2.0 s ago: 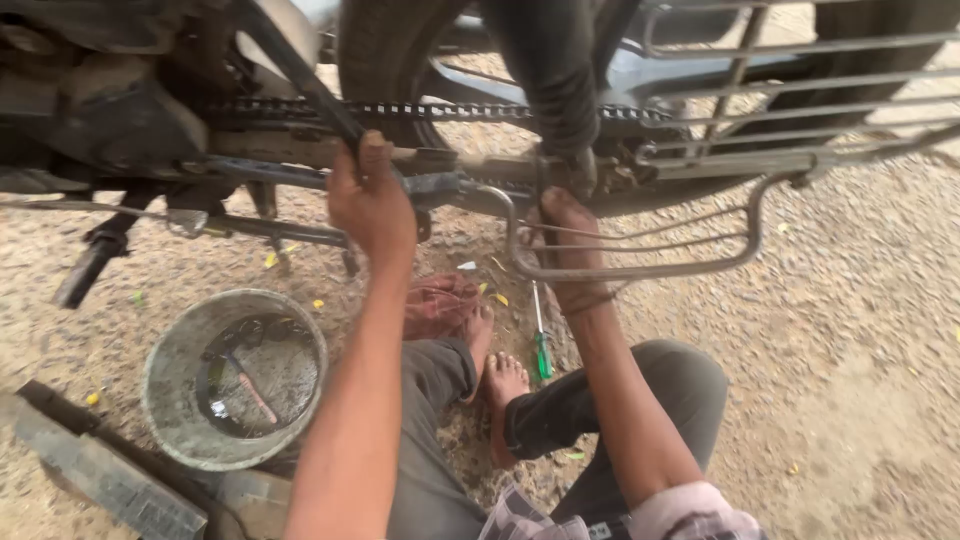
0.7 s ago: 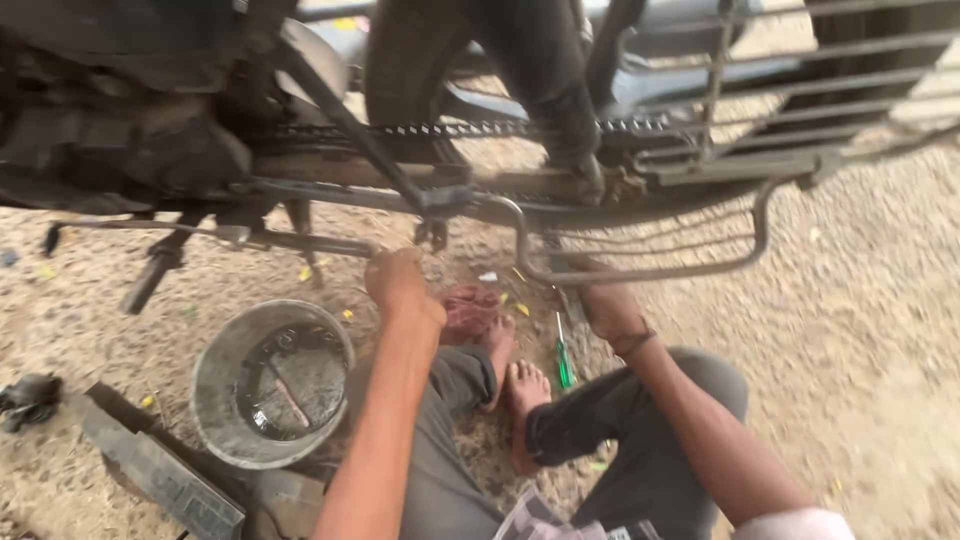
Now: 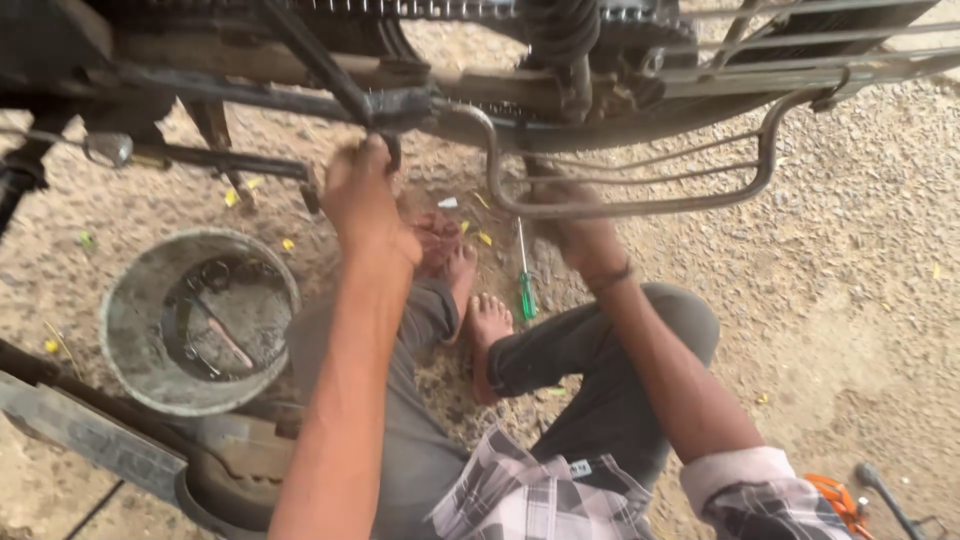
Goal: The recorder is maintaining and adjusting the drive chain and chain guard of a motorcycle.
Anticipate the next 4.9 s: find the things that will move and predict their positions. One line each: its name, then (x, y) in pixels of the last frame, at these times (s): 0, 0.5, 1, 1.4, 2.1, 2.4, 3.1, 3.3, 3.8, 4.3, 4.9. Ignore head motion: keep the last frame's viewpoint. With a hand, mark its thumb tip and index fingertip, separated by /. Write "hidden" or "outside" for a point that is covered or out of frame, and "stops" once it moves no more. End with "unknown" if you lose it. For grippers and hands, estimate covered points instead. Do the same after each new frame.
dark metal spanner: (537, 183) hidden hidden hidden (611, 132) (606, 133) (603, 131) stops
left hand: (376, 141)/(377, 142) (350, 120)/(357, 110) (329, 117)/(352, 124) (333, 124)/(354, 145) (352, 124)/(355, 110) stops
right hand: (532, 201)/(530, 192) (532, 172)/(527, 171) (524, 158)/(526, 165) (484, 190)/(487, 188) (615, 145)/(612, 130) (601, 148)/(594, 138) (604, 148)/(595, 134) (603, 145)/(594, 141) (594, 145)/(589, 134) (588, 145)/(583, 130) (593, 147)/(598, 120)

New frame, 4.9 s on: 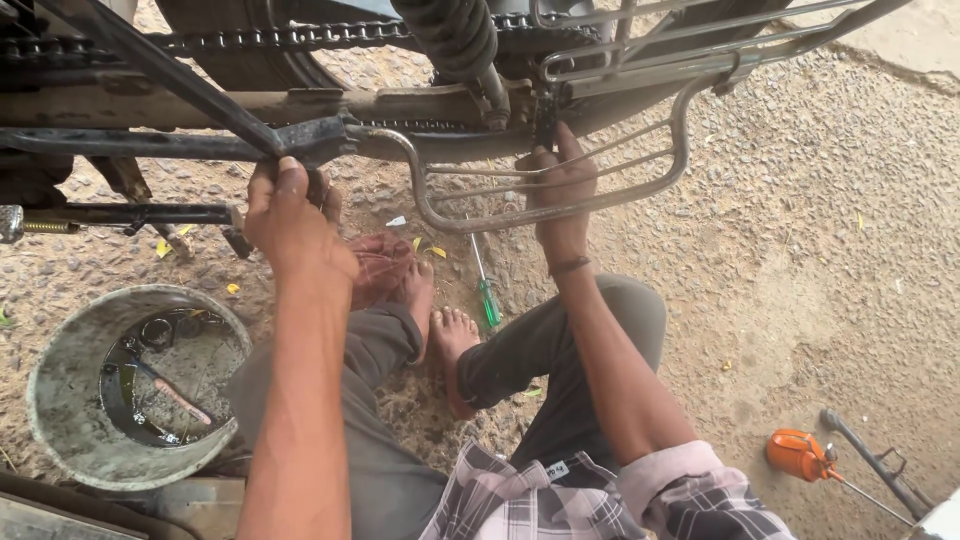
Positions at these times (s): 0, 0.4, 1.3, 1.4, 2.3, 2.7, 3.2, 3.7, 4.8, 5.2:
left hand: (289, 163)/(286, 149) (287, 165)/(284, 148) (298, 177)/(284, 171) (297, 175)/(290, 171) (388, 171)/(402, 183) (421, 185)/(421, 168) (416, 185)/(426, 172) (418, 184)/(425, 171) (420, 186)/(430, 175) (417, 184)/(422, 169)
right hand: (541, 152)/(541, 123) (553, 151)/(565, 118) (550, 156)/(559, 121) (541, 160)/(552, 118) (540, 154)/(553, 108) (534, 154)/(535, 111) (550, 166)/(567, 132) (546, 152)/(547, 127) (558, 157)/(565, 129) (563, 158)/(569, 130)

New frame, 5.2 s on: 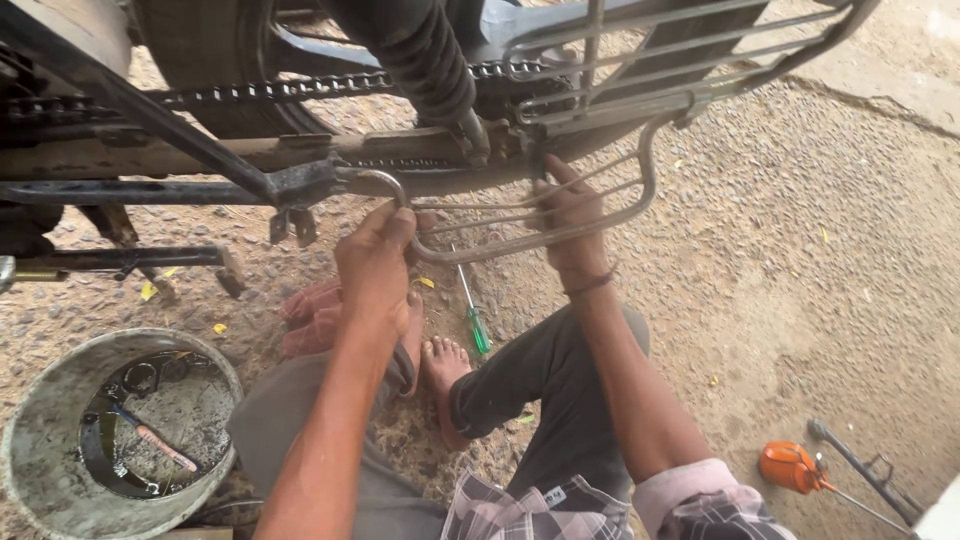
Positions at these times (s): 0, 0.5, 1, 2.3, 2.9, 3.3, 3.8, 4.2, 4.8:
dark metal spanner: (535, 162) (527, 160) (519, 157) (507, 159) (528, 154) (519, 158) (508, 161) (515, 161) (521, 160)
right hand: (547, 186)/(552, 160) (530, 183)/(538, 156) (528, 181)/(531, 150) (525, 177)/(515, 149) (538, 177)/(525, 146) (525, 181)/(516, 147) (522, 179)/(512, 149) (530, 180)/(516, 155) (536, 173)/(524, 155)

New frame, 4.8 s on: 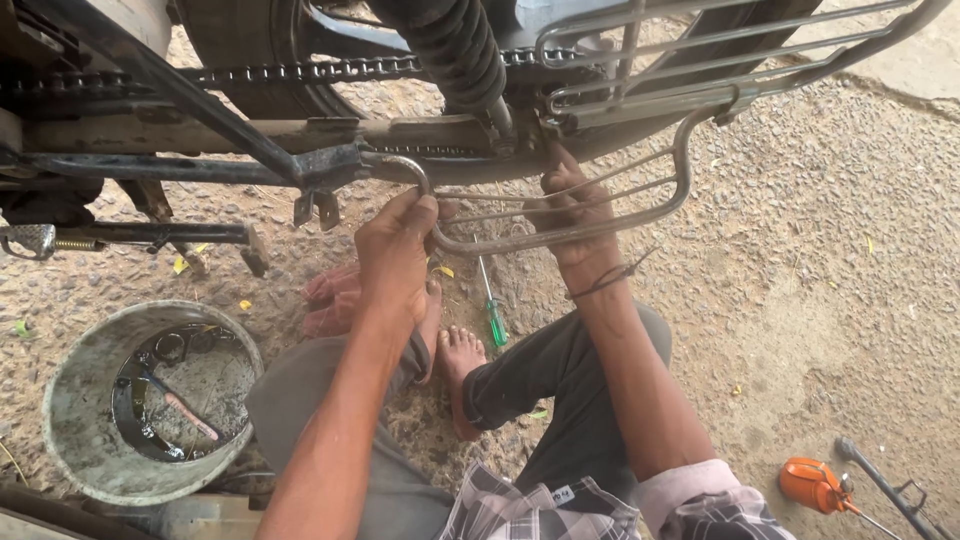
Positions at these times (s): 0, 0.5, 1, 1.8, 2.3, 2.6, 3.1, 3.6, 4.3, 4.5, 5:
dark metal spanner: (550, 152) (551, 155) (564, 153) (572, 157) (569, 161) (569, 158) (565, 157) stops
right hand: (566, 166)/(555, 146) (569, 172)/(558, 149) (570, 180)/(564, 154) (577, 176)/(575, 154) (569, 186)/(583, 155) (572, 191)/(580, 154) (567, 188)/(576, 155) (553, 180)/(570, 149) (558, 178)/(558, 142) (561, 179)/(564, 142) (557, 173)/(567, 139)

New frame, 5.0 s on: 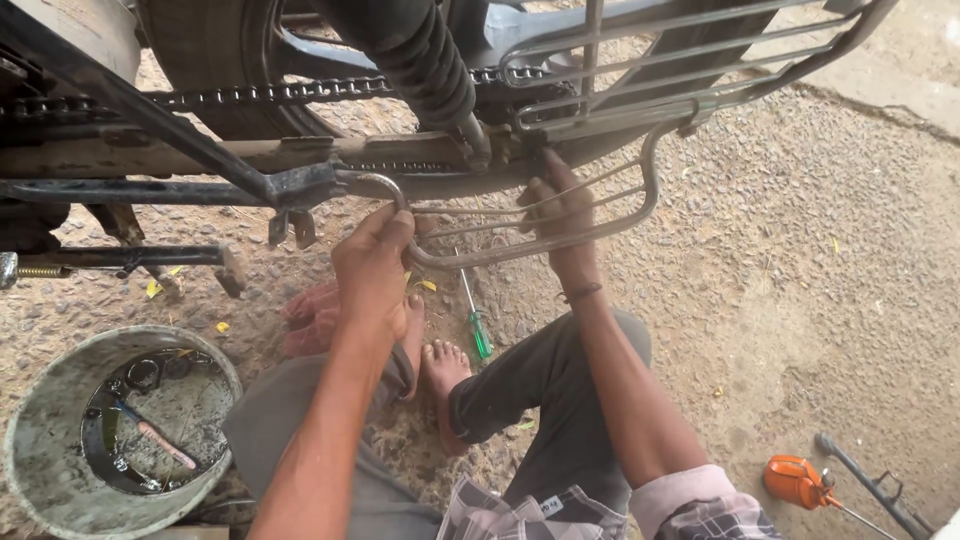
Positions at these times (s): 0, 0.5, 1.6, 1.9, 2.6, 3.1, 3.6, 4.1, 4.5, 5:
dark metal spanner: (537, 165) (522, 163) (528, 149) (526, 148) (525, 150) (524, 157) (532, 157) (519, 154) (521, 155) (520, 167)
right hand: (535, 183)/(544, 150) (521, 187)/(534, 144) (529, 188)/(525, 162) (537, 184)/(530, 153) (538, 181)/(529, 156) (530, 183)/(525, 158) (545, 190)/(538, 158) (524, 192)/(522, 160) (525, 187)/(520, 164) (514, 196)/(539, 158)

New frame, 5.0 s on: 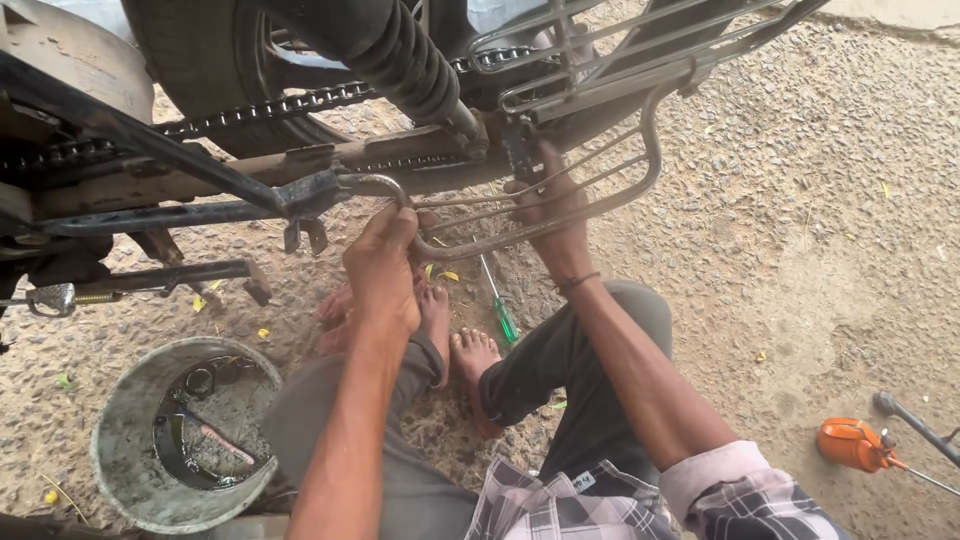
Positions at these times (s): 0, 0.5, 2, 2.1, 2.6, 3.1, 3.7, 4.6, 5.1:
dark metal spanner: (519, 154) (515, 147) (523, 146) (528, 146) (526, 142) (512, 195) (506, 202) hidden hidden
left hand: (411, 215)/(413, 201) (411, 217)/(415, 202) (409, 215)/(409, 199) (409, 215)/(409, 199) (408, 216)/(411, 202) (400, 219)/(406, 203) (384, 223)/(386, 210) (414, 236)/(420, 250) (417, 262)/(426, 272)
right hand: (515, 184)/(538, 143) (520, 160)/(517, 146) (526, 163)/(522, 154) (530, 166)/(524, 159) (532, 154)/(524, 151) (509, 222)/(507, 224) (516, 235)/(507, 217) (528, 205)/(524, 210) (536, 225)/(533, 234)

